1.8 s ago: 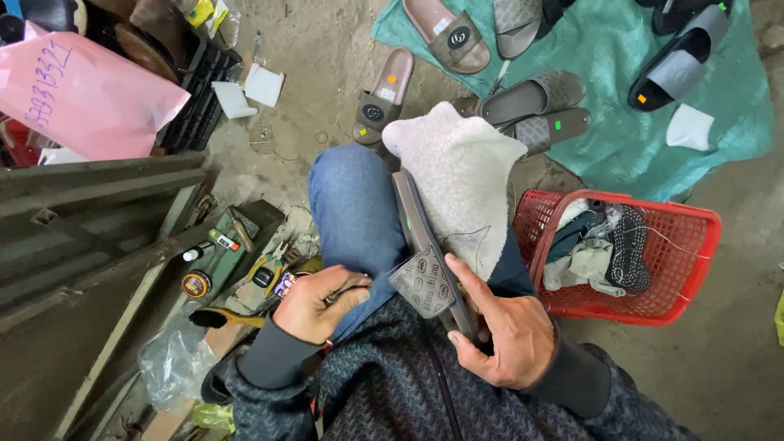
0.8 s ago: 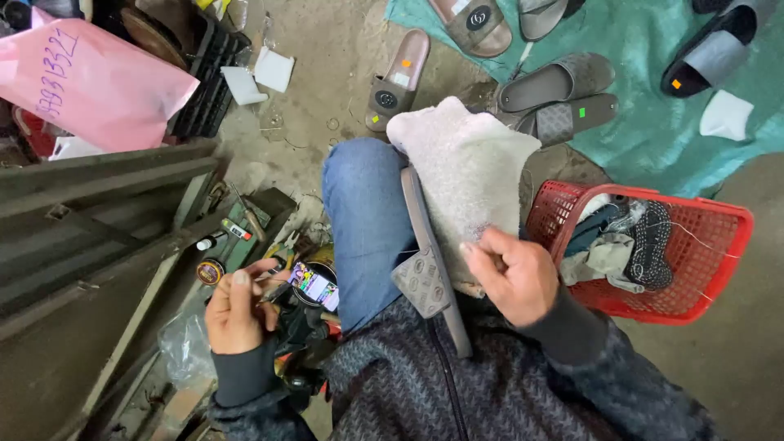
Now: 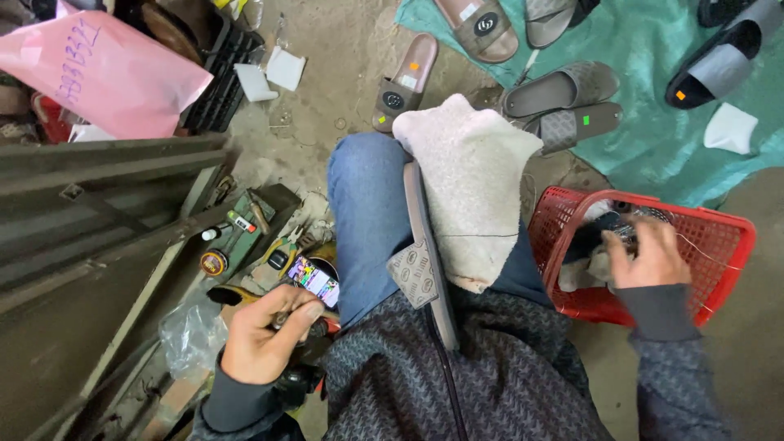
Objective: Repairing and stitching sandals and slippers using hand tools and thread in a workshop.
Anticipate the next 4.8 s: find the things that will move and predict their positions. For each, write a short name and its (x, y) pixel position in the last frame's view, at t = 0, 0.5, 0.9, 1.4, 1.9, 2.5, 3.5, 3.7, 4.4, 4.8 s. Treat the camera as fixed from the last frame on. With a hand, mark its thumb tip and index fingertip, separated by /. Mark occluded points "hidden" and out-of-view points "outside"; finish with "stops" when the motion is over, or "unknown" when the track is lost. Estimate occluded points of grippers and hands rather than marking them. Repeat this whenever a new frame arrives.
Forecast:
gray patterned slide sandal: (426, 258) (426, 258) (431, 260) (424, 264) (446, 257) (492, 243) (490, 247) (490, 247) (520, 226) (473, 246)
stitching awl: (282, 318) (289, 373) (307, 357) (297, 375) (290, 351) (446, 251) (496, 225) (497, 226) (482, 224) (391, 249)
dark stitching thread: (490, 236) (446, 239) (476, 265) hidden hidden (488, 214) (488, 214) (488, 214) hidden hidden
left hand: (314, 315)/(323, 304) (317, 366)/(323, 346) (336, 352)/(344, 332) (331, 362)/(333, 357) (297, 342)/(301, 342) (425, 288)/(437, 250) (467, 261)/(494, 222) (467, 265)/(494, 224) (455, 255)/(479, 223) (396, 262)/(405, 241)
right hand: (609, 236)/(626, 226) (458, 249)/(448, 233) (508, 284)/(494, 268) (430, 376)/(442, 294) (463, 307)/(463, 257) (567, 247)/(558, 231) (574, 246)/(550, 223) (573, 245)/(549, 224) (562, 269)/(535, 237) (470, 288)/(481, 235)

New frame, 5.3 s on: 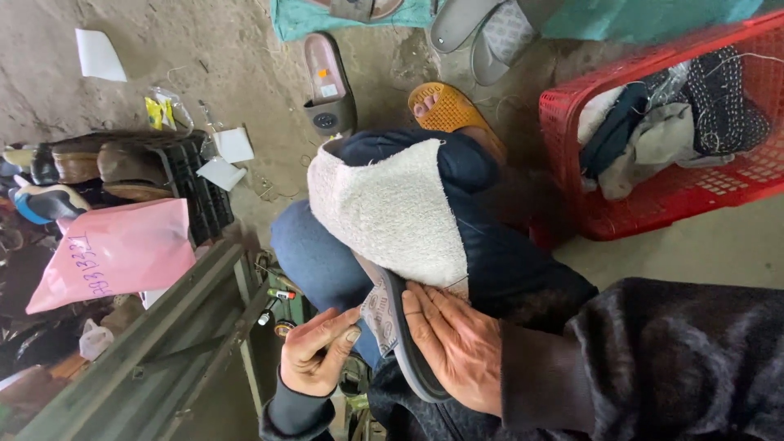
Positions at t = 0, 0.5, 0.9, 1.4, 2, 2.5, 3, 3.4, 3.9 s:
gray patterned slide sandal: (392, 321) (384, 337) (374, 355) (399, 320) (400, 319) (385, 335) (370, 335) stops
stitching awl: (345, 326) hidden hidden hidden hidden hidden (347, 343) (348, 335) (355, 338)
left hand: (354, 334)/(356, 313) (349, 354)/(350, 331) (342, 373)/(341, 344) (367, 353)/(365, 323) (374, 338)/(374, 314) (355, 348)/(366, 329) (364, 358)/(360, 316) (371, 337)/(363, 319) (377, 346)/(360, 329)
right hand: (420, 330)/(402, 298) (414, 352)/(393, 317) (399, 404)/(383, 331) (430, 336)/(410, 304) (430, 338)/(412, 304) (443, 364)/(440, 318) (368, 299)/(367, 298) (397, 329)/(395, 337) (401, 309)/(358, 287)

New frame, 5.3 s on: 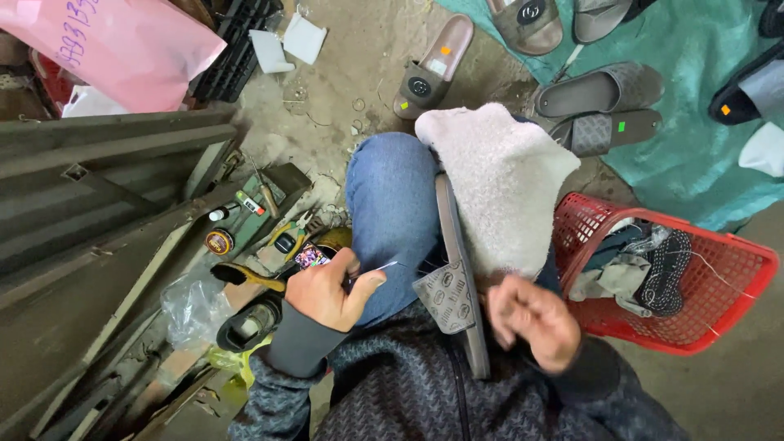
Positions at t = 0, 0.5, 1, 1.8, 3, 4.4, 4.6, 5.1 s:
gray patterned slide sandal: (456, 277) (446, 285) (465, 272) (481, 281) (488, 272) (525, 267) (522, 275) (475, 291)
stitching awl: (361, 276) (371, 275) (368, 279) (416, 261) (429, 251) (470, 285) (432, 281) (395, 311)
dark stitching thread: (414, 269) (413, 261) (430, 260) (455, 253) hidden (519, 260) (527, 261) (542, 264)
left hand: (377, 282)/(353, 283) (386, 281)/(358, 283) (388, 280)/(371, 284) (413, 268)/(400, 282) (467, 259)/(448, 268) (499, 293)/(492, 295) (466, 292)/(461, 299) (403, 312)/(421, 300)
right hand: (506, 309)/(510, 330) (417, 274)/(417, 248) (442, 268)/(456, 270) (468, 254)/(459, 251) (510, 342)/(521, 288) (594, 288)/(579, 279) (572, 311)/(571, 294) (545, 370)/(526, 304)

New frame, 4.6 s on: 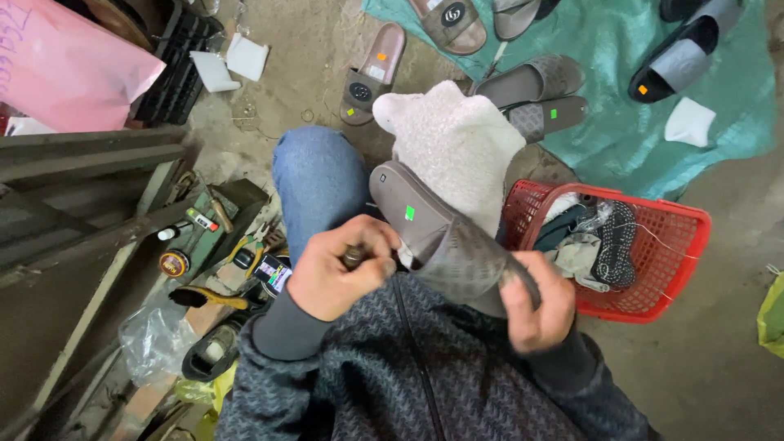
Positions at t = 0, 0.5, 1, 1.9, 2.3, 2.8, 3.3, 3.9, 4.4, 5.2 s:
gray patterned slide sandal: (451, 245) (405, 263) (405, 263) (467, 236) (462, 241) (455, 246) (455, 244) (483, 238) (451, 238) (453, 244)
stitching awl: (358, 255) (335, 296) (363, 291) (394, 257) (450, 233) (461, 225) (463, 224) (380, 249) hidden hidden
dark stitching thread: (459, 235) (480, 240) (497, 245) (455, 227) (455, 227) (455, 227) (455, 227) hidden hidden hidden
left hand: (392, 263)/(386, 269) (342, 296)/(360, 283) (367, 294)/(386, 284) (373, 296)/(383, 255) (429, 275)/(445, 237) (443, 272)/(458, 228) (446, 266)/(461, 226) (381, 262)/(390, 246) (370, 257)/(376, 237) (400, 254)/(406, 232)
right hand: (503, 276)/(503, 261) (480, 334)/(467, 279) (584, 224)/(600, 263) (559, 226)/(541, 207) (527, 256)/(544, 234) (523, 244)/(527, 252) (527, 246)/(532, 251) (483, 284)/(475, 230) (462, 261)/(460, 232) (460, 266)/(463, 236)

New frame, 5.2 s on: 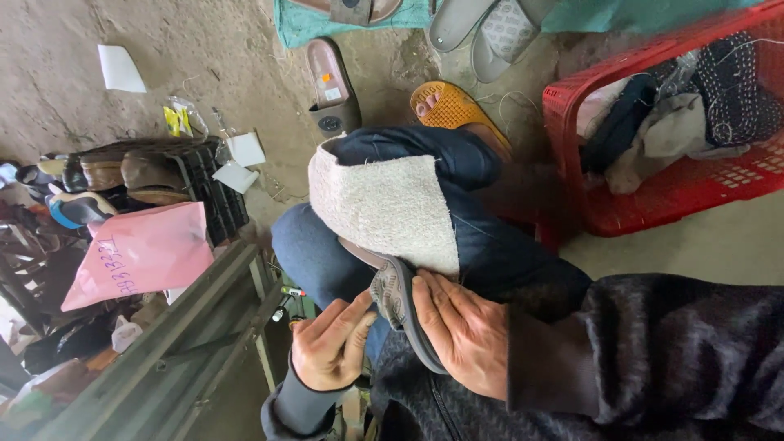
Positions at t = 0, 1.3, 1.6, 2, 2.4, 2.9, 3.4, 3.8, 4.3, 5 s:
gray patterned slide sandal: (399, 301) (371, 309) (382, 318) (389, 318) (391, 315) (380, 318) (383, 322) (361, 325) (356, 326) (389, 322)
stitching awl: hidden (346, 334) (356, 335) (366, 329) (366, 328) (349, 336) (344, 343) (344, 351) (333, 345) (323, 349)
dark stitching thread: hidden (401, 317) (399, 337) (414, 294) hidden hidden hidden hidden (378, 306) (355, 315)
left hand: (370, 321)/(368, 295) (358, 351)/(360, 327) (361, 342)/(367, 339) (376, 333)/(370, 334) (384, 339)/(370, 320) (371, 340)/(350, 340) (382, 348)/(339, 349) (346, 358)/(344, 348) (347, 348)/(334, 347) (337, 351)/(329, 348)
right hand: (427, 308)/(412, 282) (409, 332)/(411, 330) (404, 357)/(408, 367) (414, 307)/(396, 299) (429, 297)/(373, 292) (428, 287)/(377, 307) (397, 309)/(375, 309) (403, 301)/(355, 308) (394, 326)/(430, 337) (340, 325)/(345, 319)

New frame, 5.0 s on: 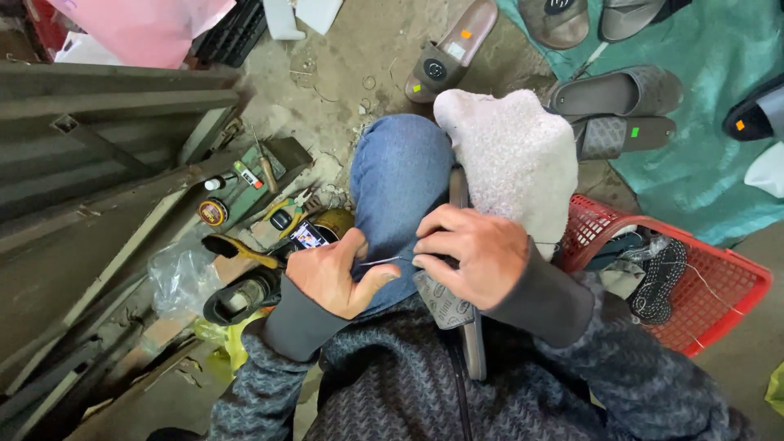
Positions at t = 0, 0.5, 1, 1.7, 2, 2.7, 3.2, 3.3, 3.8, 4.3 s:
gray patterned slide sandal: (456, 284) (458, 282) (462, 275) (481, 260) (482, 261) (502, 267) (469, 246) (469, 246) (469, 246) (533, 251)
stitching awl: (365, 263) (381, 258) (365, 272) (466, 282) (476, 283) (424, 236) (354, 246) (378, 246) (373, 237) (416, 265)
dark stitching thread: (404, 255) (420, 245) hidden hidden hidden hidden (540, 258) (538, 251) (517, 242) (502, 243)
left hand: (396, 276)/(359, 266) (417, 265)/(413, 237) (392, 264)/(366, 284) (463, 263)/(458, 275) (482, 264)/(490, 260) (441, 259)/(434, 257) (383, 239)/(394, 225) (383, 242)/(397, 234) (371, 237)/(389, 218) (390, 301)/(411, 260)
right hand: (418, 256)/(423, 254) (427, 248)/(428, 253) (463, 338)/(495, 271) (537, 306)/(545, 330) (540, 306)/(545, 333) (548, 302)/(584, 348) (549, 274)/(585, 302) (590, 260)/(629, 308) (680, 297)/(673, 293) (612, 275)/(605, 246)

